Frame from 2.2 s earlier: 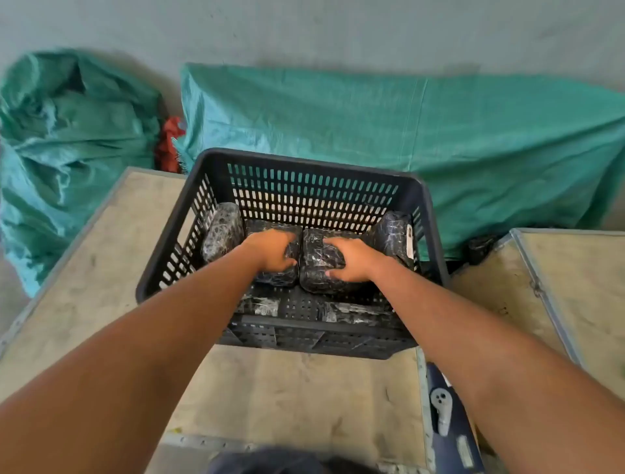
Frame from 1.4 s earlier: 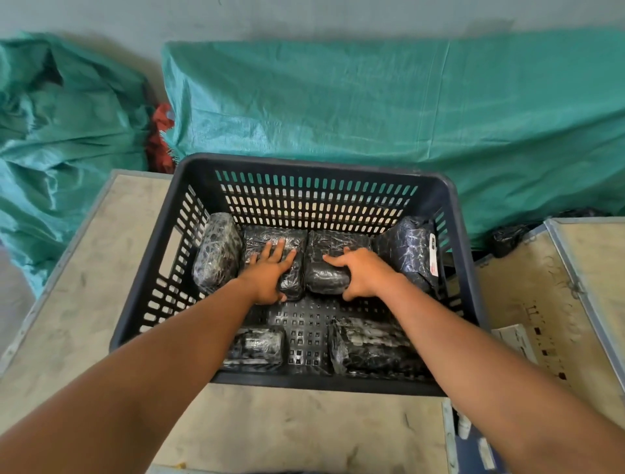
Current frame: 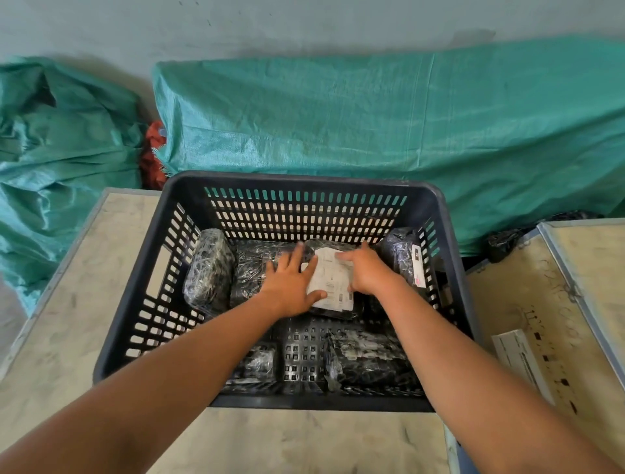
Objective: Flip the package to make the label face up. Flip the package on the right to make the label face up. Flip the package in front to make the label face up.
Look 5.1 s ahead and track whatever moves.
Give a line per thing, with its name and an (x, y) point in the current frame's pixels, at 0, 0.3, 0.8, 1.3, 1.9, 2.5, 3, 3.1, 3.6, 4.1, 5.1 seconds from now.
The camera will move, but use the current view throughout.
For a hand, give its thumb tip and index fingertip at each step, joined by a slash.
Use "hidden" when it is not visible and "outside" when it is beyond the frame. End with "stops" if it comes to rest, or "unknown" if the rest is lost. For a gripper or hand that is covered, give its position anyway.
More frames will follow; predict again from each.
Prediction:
black wrapped package with white label: (332, 280) (331, 283) (319, 291) (319, 291) (319, 291) (319, 291) hidden hidden hidden hidden hidden
dark gray package with red-printed label: (404, 260) (404, 260) (404, 260) (375, 272) (384, 245) (327, 251) (335, 266) (337, 268) (338, 267) (336, 305) (336, 305)
large plastic-wrapped package with barcode label: (369, 359) (369, 359) (369, 359) (369, 359) (369, 359) (369, 359) (369, 359) (369, 359) (369, 359) (362, 358) (355, 267)
left hand: (324, 293)/(315, 252) (323, 297)/(313, 258) (325, 300)/(310, 263) (325, 302)/(312, 263) (381, 321)/(362, 238) (308, 237)/(280, 192) (328, 278)/(321, 235) (330, 289)/(320, 240) (326, 298)/(321, 247) (334, 336)/(346, 316) (326, 230)/(325, 192)
right hand: (350, 293)/(337, 253) (351, 296)/(335, 258) (374, 247)/(379, 220) (357, 274)/(379, 234) (391, 231)/(413, 223) (337, 280)/(347, 240) (348, 298)/(366, 239) (349, 295)/(370, 245) (353, 300)/(366, 249) (387, 378)/(379, 351) (381, 282)/(390, 233)

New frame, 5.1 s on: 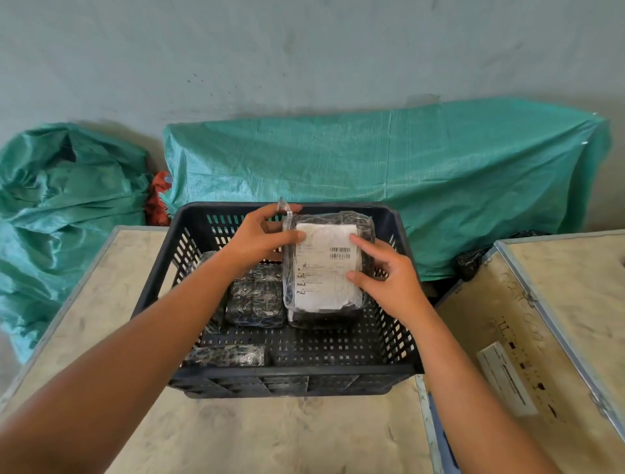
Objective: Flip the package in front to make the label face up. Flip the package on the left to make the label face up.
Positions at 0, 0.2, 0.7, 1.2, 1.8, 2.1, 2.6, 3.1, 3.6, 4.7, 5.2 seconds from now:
black wrapped package with overhanging label: (257, 296) (257, 296) (257, 296) (257, 296) (257, 296) (243, 296) (251, 289) (238, 283) (246, 258) (244, 280) (255, 286)
left hand: (303, 236)/(302, 209) (309, 240)/(296, 195) (319, 311)/(305, 247) (316, 307)/(304, 247) (184, 285)/(177, 257) (167, 299)/(162, 264) (163, 297)/(164, 262) (161, 295)/(159, 258) (211, 262)/(209, 251) (236, 302)/(234, 261) (238, 304)/(240, 298)
right hand: (348, 274)/(351, 235) (348, 263)/(349, 228) (328, 284)/(346, 249) (327, 284)/(346, 251) (250, 271)/(256, 249) (244, 323)/(243, 278) (255, 326)/(241, 285) (244, 279)/(230, 254) (275, 234)/(257, 214) (260, 297)/(262, 251) (273, 299)/(277, 270)

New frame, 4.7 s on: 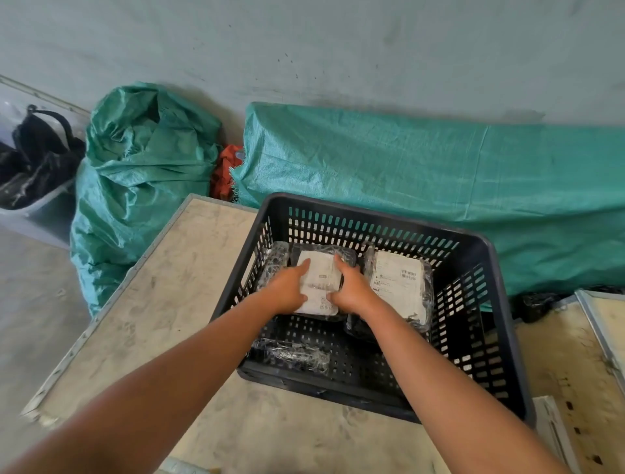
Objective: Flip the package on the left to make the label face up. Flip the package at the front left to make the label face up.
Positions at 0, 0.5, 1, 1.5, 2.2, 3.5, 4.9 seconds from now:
black wrapped package with overhanging label: (319, 281) (323, 286) (321, 286) (310, 311) stops
gray bubble-wrapped package with barcode label: (273, 266) (273, 266) (273, 266) (273, 266) (280, 281) (326, 248) (321, 279)
left hand: (303, 299)/(307, 257) (301, 299)/(301, 293) (305, 296)/(308, 274) (250, 257)/(251, 237) (250, 268)/(256, 244) (310, 252)/(315, 222) (309, 296)/(307, 247)
right hand: (329, 301)/(336, 253) (336, 302)/(341, 273) (339, 303)/(335, 291) (282, 272)/(289, 251) (267, 303)/(273, 278) (354, 263)/(375, 212) (330, 299)/(345, 261)

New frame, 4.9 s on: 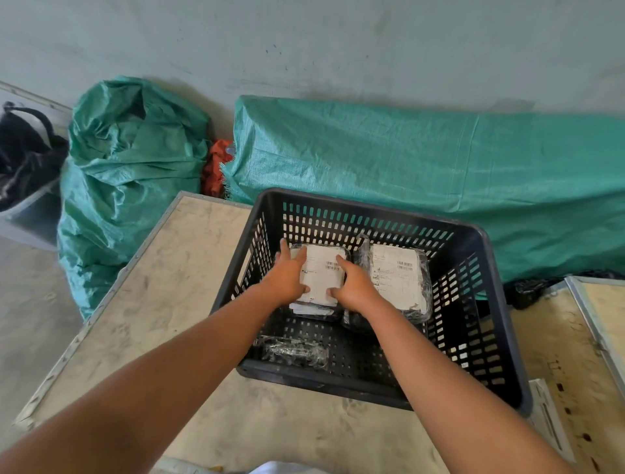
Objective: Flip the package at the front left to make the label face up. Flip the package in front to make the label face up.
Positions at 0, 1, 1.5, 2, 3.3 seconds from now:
gray bubble-wrapped package with barcode label: (318, 275) (314, 319) stops
small plastic-wrapped package with barcode label: (293, 351) (294, 341) (307, 322) (322, 281) (324, 263)
left hand: (306, 291)/(302, 243) (272, 336)/(288, 312) (289, 304)/(281, 246) (290, 292)/(300, 253) (300, 289)/(299, 249)
right hand: (327, 293)/(340, 255) (317, 350)/(307, 337) (326, 304)/(318, 294) (355, 268)/(361, 243) (330, 296)/(347, 262)

